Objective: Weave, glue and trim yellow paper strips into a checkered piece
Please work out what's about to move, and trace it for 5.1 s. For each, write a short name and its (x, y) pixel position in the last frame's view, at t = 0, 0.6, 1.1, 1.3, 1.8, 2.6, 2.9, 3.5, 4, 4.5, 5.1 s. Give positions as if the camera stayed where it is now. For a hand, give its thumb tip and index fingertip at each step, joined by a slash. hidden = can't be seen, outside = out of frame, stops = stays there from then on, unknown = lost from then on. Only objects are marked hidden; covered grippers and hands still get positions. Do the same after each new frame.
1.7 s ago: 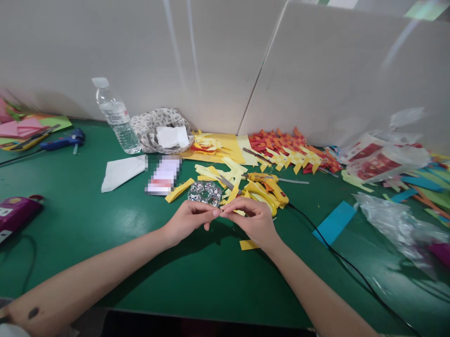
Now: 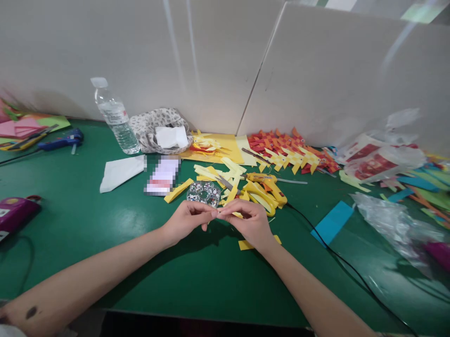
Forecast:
small googly eye: (217, 212) (235, 194) (240, 191) (236, 195) (224, 205) (221, 213) (221, 213) (221, 213) (222, 211) hidden hidden
white round sticker backing: hidden (219, 213) (214, 283) (212, 284) (209, 286) stops
left hand: (219, 213)/(221, 217) (219, 213)/(217, 217) (219, 311)/(214, 292) (221, 298)/(215, 294) (217, 243)/(222, 248) (214, 225)/(219, 217) stops
right hand: (219, 215)/(222, 217) (237, 195)/(241, 192) (241, 190)/(244, 189) (236, 194)/(239, 193) (228, 209)/(226, 206) (224, 213)/(220, 212) (225, 212)/(218, 210) (225, 214)/(219, 210) (229, 209)/(223, 208) stops

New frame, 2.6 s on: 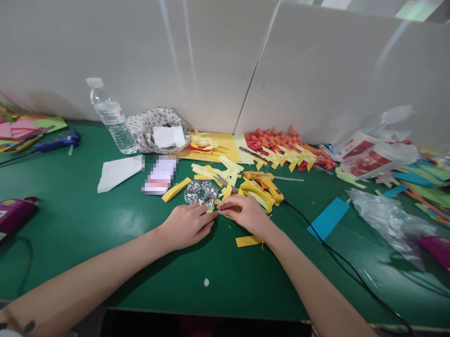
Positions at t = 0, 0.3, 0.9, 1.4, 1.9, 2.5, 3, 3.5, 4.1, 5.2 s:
clear round box of googly eyes: (201, 193) (201, 193) (201, 193) (201, 193) (201, 193) (201, 193) (201, 193) (203, 190) (191, 172) (191, 170)
woven yellow checkered piece: (226, 208) (226, 208) (226, 208) (226, 208) (226, 208) (226, 208) (226, 208) (226, 208) (226, 208) (225, 193)
left hand: (211, 223)/(217, 215) (211, 223)/(217, 215) (211, 223)/(217, 215) (211, 222)/(217, 214) (211, 222)/(217, 215) (212, 222)/(217, 215) (212, 223)/(217, 216) (200, 201)/(193, 203) (192, 179)/(188, 181) (212, 200)/(211, 202)
right hand: (222, 211)/(217, 210) (223, 210)/(216, 208) (222, 212)/(216, 208) (226, 207)/(220, 206) (225, 207)/(218, 203) (225, 209)/(219, 204) (227, 208)/(223, 211) (226, 205)/(224, 208) (223, 213)/(221, 210) (234, 190)/(245, 176)

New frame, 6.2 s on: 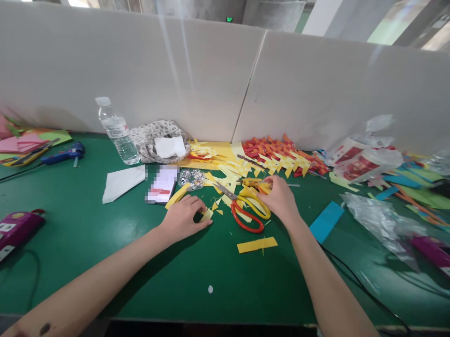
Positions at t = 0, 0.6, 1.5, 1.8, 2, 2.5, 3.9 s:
left hand: (211, 220)/(203, 214) (208, 216)/(203, 211) (206, 210)/(204, 207) (207, 209)/(206, 206) (206, 207)/(206, 202) (207, 201)/(201, 202) (215, 215)/(212, 210)
right hand: (258, 192)/(263, 182) (262, 186)/(264, 186) (249, 198)/(253, 199) (244, 199)/(251, 195) (239, 212)/(243, 204) (250, 192)/(247, 193) (217, 209)/(217, 196)

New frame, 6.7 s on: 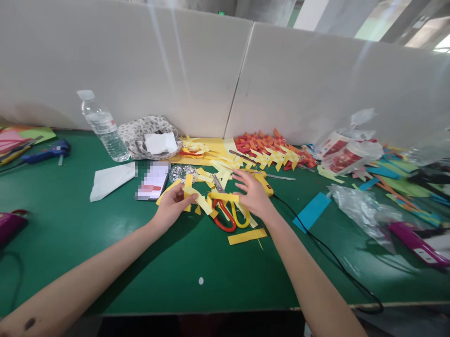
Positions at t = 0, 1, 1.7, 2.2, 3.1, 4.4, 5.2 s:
pale yellow folded paper strip: (200, 199) (203, 207) (202, 207) (202, 207) (202, 203) (208, 196) (209, 198)
golden yellow folded paper strip: (224, 197) (214, 201) stops
left hand: (199, 196)/(194, 194) (202, 200)/(197, 200) (201, 200)/(198, 201) (202, 201)/(199, 202) (202, 200)/(197, 197) (191, 187)/(194, 195) (191, 186)/(195, 197)
right hand: (232, 192)/(229, 171) (219, 190)/(220, 182) (222, 187)/(223, 187) (235, 188)/(235, 186) (215, 190)/(218, 171) (212, 194)/(220, 196) (211, 194)/(220, 196)

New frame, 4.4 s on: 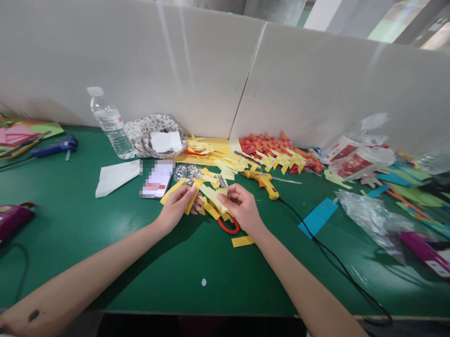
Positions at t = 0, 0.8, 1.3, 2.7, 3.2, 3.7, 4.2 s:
pale yellow folded paper strip: (213, 198) (214, 199) (214, 197) (200, 189) (193, 196) (192, 194) (189, 199)
golden yellow folded paper strip: (193, 196) (193, 197) (203, 212) (197, 217) (200, 227) (202, 222) (209, 220)
left hand: (197, 187)/(199, 195) (197, 187)/(200, 197) (210, 208)/(211, 213) (212, 204)/(207, 207) (210, 206)/(208, 213) (207, 200)/(207, 199) (210, 205)/(205, 198)
right hand: (217, 196)/(226, 198) (217, 195)/(226, 197) (214, 201)/(216, 190) (213, 198)/(219, 186) (208, 209)/(213, 198) (208, 210)/(210, 196) (208, 207)/(215, 202)

